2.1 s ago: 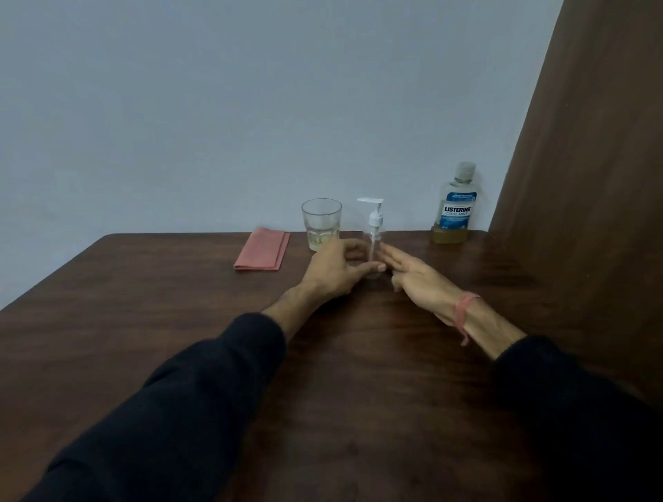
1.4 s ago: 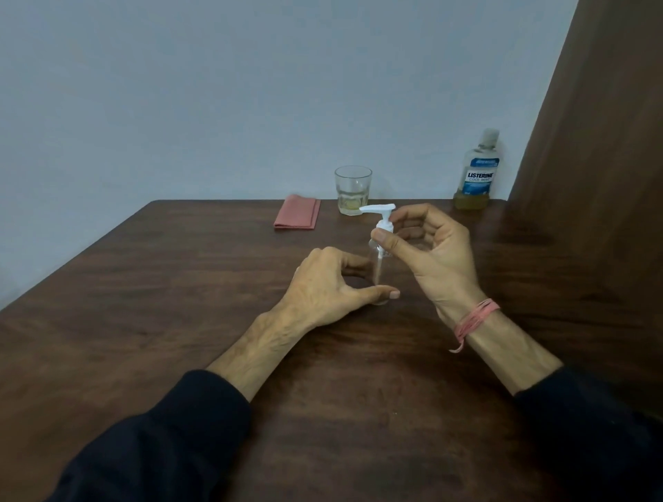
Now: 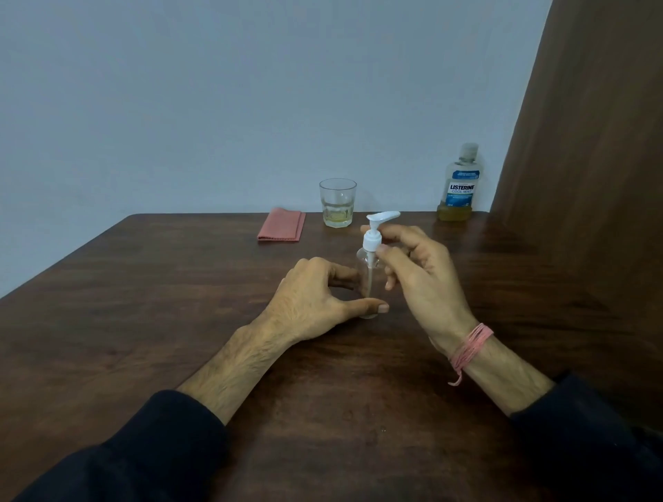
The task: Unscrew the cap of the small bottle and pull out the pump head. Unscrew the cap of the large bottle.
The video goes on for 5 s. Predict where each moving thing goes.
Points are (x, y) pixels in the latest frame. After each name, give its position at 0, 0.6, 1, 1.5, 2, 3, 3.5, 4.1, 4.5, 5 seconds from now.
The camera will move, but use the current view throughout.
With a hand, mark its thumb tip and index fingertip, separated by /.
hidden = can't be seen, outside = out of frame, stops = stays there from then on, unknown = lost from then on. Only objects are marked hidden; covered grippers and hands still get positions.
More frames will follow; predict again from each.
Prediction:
small clear bottle: (370, 282) (370, 282) (371, 281) (367, 273) (359, 273) (360, 271) (361, 271) (356, 270) stops
white pump head with tube: (372, 241) (371, 240) (396, 209) (422, 196) (426, 224) (403, 287) (402, 294) (426, 293) stops
left hand: (386, 303)/(369, 293) (386, 302)/(372, 283) (388, 302)/(366, 293) (381, 294)/(358, 280) (379, 294)/(357, 284) (379, 297)/(348, 273) (378, 298)/(346, 277) (372, 257)/(334, 230) (480, 190)/(481, 170) (449, 194)/(427, 171)
right hand: (375, 246)/(373, 227) (374, 242)/(373, 229) (406, 214)/(394, 194) (434, 199)/(425, 181) (437, 209)/(419, 209) (400, 261)/(396, 277) (402, 270)/(401, 283) (414, 250)/(414, 257) (471, 202)/(471, 196) (473, 191)/(472, 175)

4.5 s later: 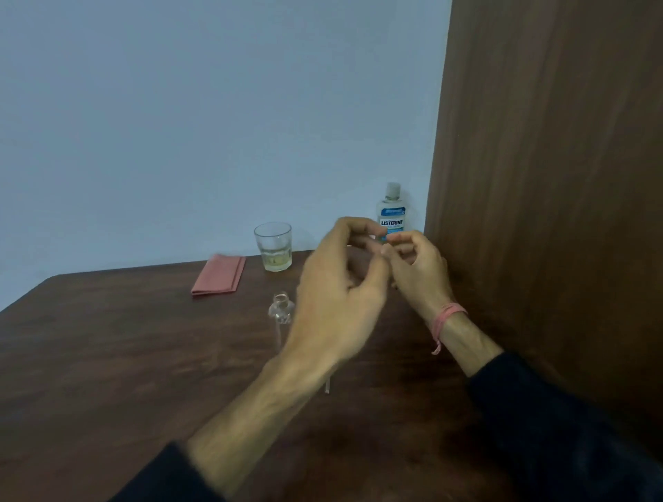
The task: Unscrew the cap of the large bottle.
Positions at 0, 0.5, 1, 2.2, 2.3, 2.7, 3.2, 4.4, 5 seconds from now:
large Listerine bottle: (392, 221) (391, 222) (404, 247) (394, 315) (395, 315) (394, 316) (394, 317) (394, 327) (399, 335)
translucent bottle cap: (393, 190) (393, 189) (406, 209) (396, 262) (395, 262) (396, 261) (396, 264) (401, 273) (406, 280)
left hand: (382, 247)/(381, 229) (382, 229)/(361, 207) (403, 260)/(391, 248) (392, 326)/(376, 293) (392, 326)/(376, 293) (392, 328)/(376, 294) (394, 330)/(380, 298) (406, 330)/(385, 292) (409, 337)/(401, 304)
right hand: (392, 245)/(392, 238) (403, 223)/(402, 208) (412, 257)/(405, 248) (404, 257)/(389, 248) (408, 258)/(388, 248) (407, 257)/(397, 243) (406, 260)/(391, 247) (398, 265)/(384, 251) (399, 267)/(386, 256)

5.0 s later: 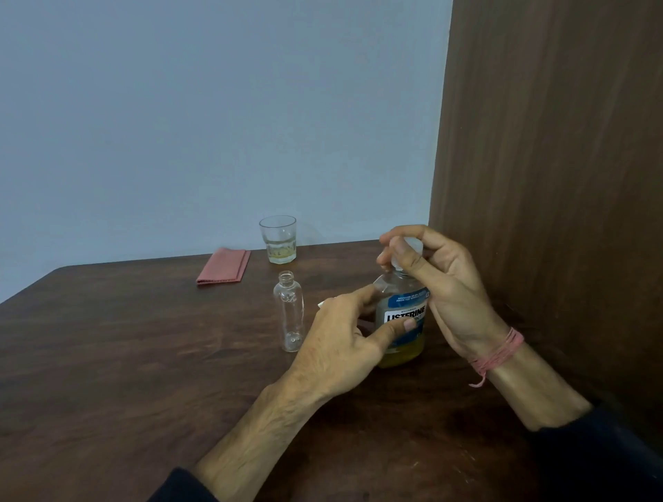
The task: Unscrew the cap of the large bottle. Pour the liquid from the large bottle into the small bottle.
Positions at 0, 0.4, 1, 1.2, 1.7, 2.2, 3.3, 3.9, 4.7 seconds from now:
large Listerine bottle: (402, 315) (412, 317) (419, 320) (416, 319) (398, 308) (394, 307) (383, 293) (382, 293) (374, 295)
translucent bottle cap: (408, 252) hidden hidden hidden (403, 247) (398, 244) (421, 300) (414, 311) (414, 311)
left hand: (412, 316)/(404, 286) (427, 328)/(417, 291) (426, 332)/(419, 306) (426, 328)/(416, 303) (406, 309)/(391, 280) (403, 310)/(382, 288) (375, 307)/(351, 253) (375, 308)/(348, 250) (303, 295)/(274, 257)
right hand: (401, 240)/(389, 234) (489, 198)/(441, 249) (489, 185)/(474, 271) (459, 203)/(440, 248) (388, 260)/(410, 232) (395, 250)/(396, 227) (407, 302)/(417, 293) (423, 267)/(419, 252) (364, 283)/(388, 227)

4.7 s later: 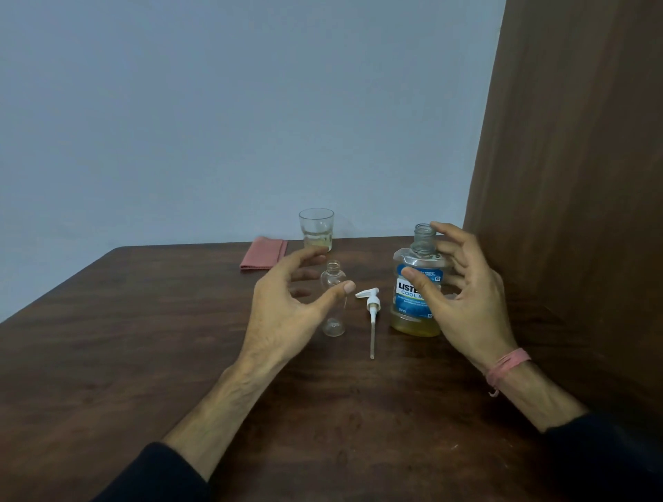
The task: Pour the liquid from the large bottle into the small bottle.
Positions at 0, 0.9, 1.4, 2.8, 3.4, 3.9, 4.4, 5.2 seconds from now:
large Listerine bottle: (418, 287) (371, 261) (387, 264) (397, 250) stops
left hand: (350, 283)/(322, 246) (342, 282)/(319, 265) stops
right hand: (410, 275)/(435, 223) (361, 268)/(342, 229) (370, 274)/(345, 236) (383, 276)/(346, 236) stops

